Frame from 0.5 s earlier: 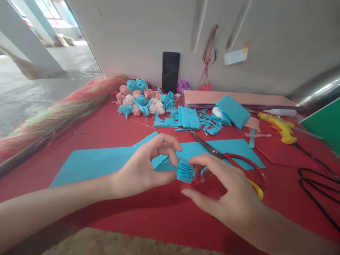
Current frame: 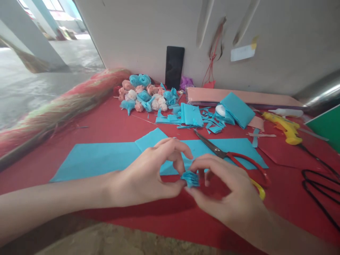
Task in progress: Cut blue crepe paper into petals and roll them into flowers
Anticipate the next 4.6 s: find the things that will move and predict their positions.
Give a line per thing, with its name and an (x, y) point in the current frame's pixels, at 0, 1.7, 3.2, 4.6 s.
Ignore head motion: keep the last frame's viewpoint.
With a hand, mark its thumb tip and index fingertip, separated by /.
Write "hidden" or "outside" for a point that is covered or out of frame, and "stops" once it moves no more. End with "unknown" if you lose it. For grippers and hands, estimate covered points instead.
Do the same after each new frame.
small folded blue crepe paper piece: (190, 179) (213, 208) (215, 161) (209, 177)
long blue crepe paper strip: (165, 159) (163, 172) (157, 168) (161, 191)
folded blue crepe paper square: (152, 141) (151, 132) (137, 124) (137, 124)
scissors with red and yellow handles: (219, 152) (219, 152) (219, 152) (219, 170)
left hand: (178, 175)/(189, 161) (134, 132)/(151, 129) (186, 181)/(197, 157) (194, 167)/(195, 159)
right hand: (191, 183)/(190, 177) (213, 207)/(214, 210) (214, 157)/(215, 160) (207, 175)/(208, 175)

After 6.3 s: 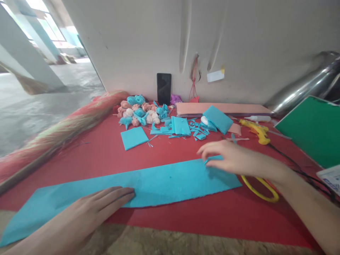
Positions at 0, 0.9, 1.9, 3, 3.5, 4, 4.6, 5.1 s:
small folded blue crepe paper piece: (206, 162) (174, 179) (170, 179) (179, 172) (186, 160) (183, 165) (173, 235) hidden
long blue crepe paper strip: (141, 187) (137, 188) (140, 187) hidden hidden (161, 206) (148, 215) (147, 223)
left hand: (92, 215)/(131, 196) (96, 215)/(135, 200) (109, 213)/(136, 203) unknown
right hand: (209, 165)/(208, 165) (175, 174)/(175, 175) (178, 163)/(177, 164) (178, 169)/(175, 170) (187, 158)/(185, 160) (184, 163)/(184, 166) (176, 235)/(172, 236) outside

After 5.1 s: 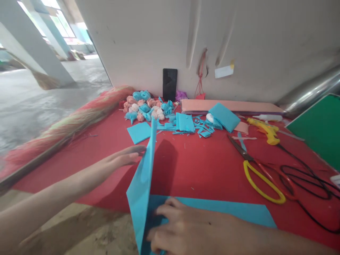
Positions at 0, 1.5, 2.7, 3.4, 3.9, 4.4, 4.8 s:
small folded blue crepe paper piece: hidden (163, 228) (223, 159) (226, 157) (208, 164) (196, 161) (193, 161)
long blue crepe paper strip: (149, 212) (172, 170) (178, 178) (180, 177) (181, 179) (175, 177) (172, 176)
left hand: (139, 151)/(147, 149) (159, 151)/(149, 158) (184, 161)/(177, 165) (185, 161)/(176, 164) (183, 161)/(176, 162) (163, 161)/(160, 163) (153, 160)/(145, 157)
right hand: outside/(159, 254) (166, 225)/(162, 225) (225, 156)/(224, 158) (226, 157)/(224, 158) (208, 164)/(207, 165) (196, 160)/(195, 162) (193, 160)/(192, 162)

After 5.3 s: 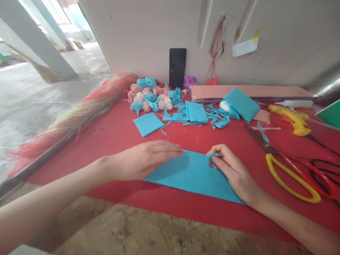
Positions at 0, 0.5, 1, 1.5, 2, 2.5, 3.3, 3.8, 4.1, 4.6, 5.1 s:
small folded blue crepe paper piece: (212, 157) (211, 157) (209, 157) (209, 162) (203, 159) (208, 172) (209, 169) (206, 172) (205, 173) (207, 167) (208, 176)
left hand: (163, 161)/(181, 155) (159, 173)/(171, 151) (167, 163)/(170, 143) (205, 165)/(207, 164) (200, 162)/(202, 159) (208, 178)/(223, 163) (215, 187)/(209, 174) (209, 167)/(201, 187) (210, 170)/(204, 188) (213, 174)/(202, 192) (216, 189)/(205, 205)
right hand: (212, 155)/(210, 157) (212, 156)/(210, 158) (209, 154)/(208, 157) (213, 162)/(210, 162) (207, 162)/(206, 161) (209, 169)/(209, 179) (209, 168)/(215, 171) (210, 168)/(216, 178) (207, 170)/(210, 183) (212, 169)/(213, 183) (203, 181)/(220, 188)

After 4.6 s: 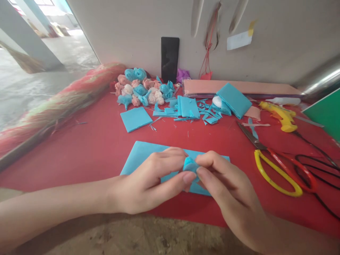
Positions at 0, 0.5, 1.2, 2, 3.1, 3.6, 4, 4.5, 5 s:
small folded blue crepe paper piece: (190, 166) (192, 175) (193, 178) (189, 162) (205, 98) (204, 103) (205, 105) (206, 108) (205, 108)
scissors with red and yellow handles: (258, 145) (258, 145) (258, 145) (271, 138) (242, 137) (233, 143) (231, 143) (234, 141) (235, 139)
left hand: (195, 175)/(184, 194) (199, 191)/(185, 209) (196, 180)/(176, 199) (192, 163)/(181, 182) (208, 99)/(206, 124) (206, 103)/(207, 129) (209, 105)/(205, 132) (210, 107)/(207, 134) (211, 107)/(206, 134)
right hand: (195, 168)/(195, 185) (185, 181)/(204, 189) (225, 144)/(225, 150) (284, 157)/(278, 138) (216, 156)/(201, 158) (216, 166)/(206, 163) (216, 167)/(208, 165) (216, 164)/(205, 161) (219, 162)/(216, 176)

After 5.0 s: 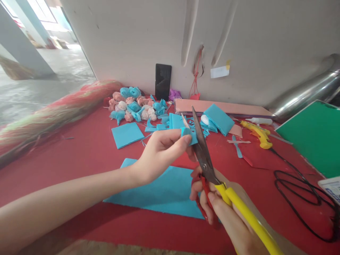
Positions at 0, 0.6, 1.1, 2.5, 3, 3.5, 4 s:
small folded blue crepe paper piece: (189, 135) (189, 134) (204, 190) (211, 185) (213, 181) (215, 178) (215, 179)
scissors with red and yellow handles: (208, 171) (233, 149) (226, 153) (260, 159) (260, 152) (270, 160) (272, 160)
left hand: (194, 135)/(191, 159) (192, 135)/(192, 157) (200, 179)/(191, 177) (218, 196)/(200, 207) (219, 185)/(199, 207) (218, 180)/(205, 200) (221, 183)/(210, 204)
right hand: (204, 184)/(201, 198) (207, 169)/(208, 161) (209, 172)/(206, 176) (214, 180)/(218, 165) (226, 170)/(221, 161) (221, 177)/(230, 165) (221, 177)/(228, 164)

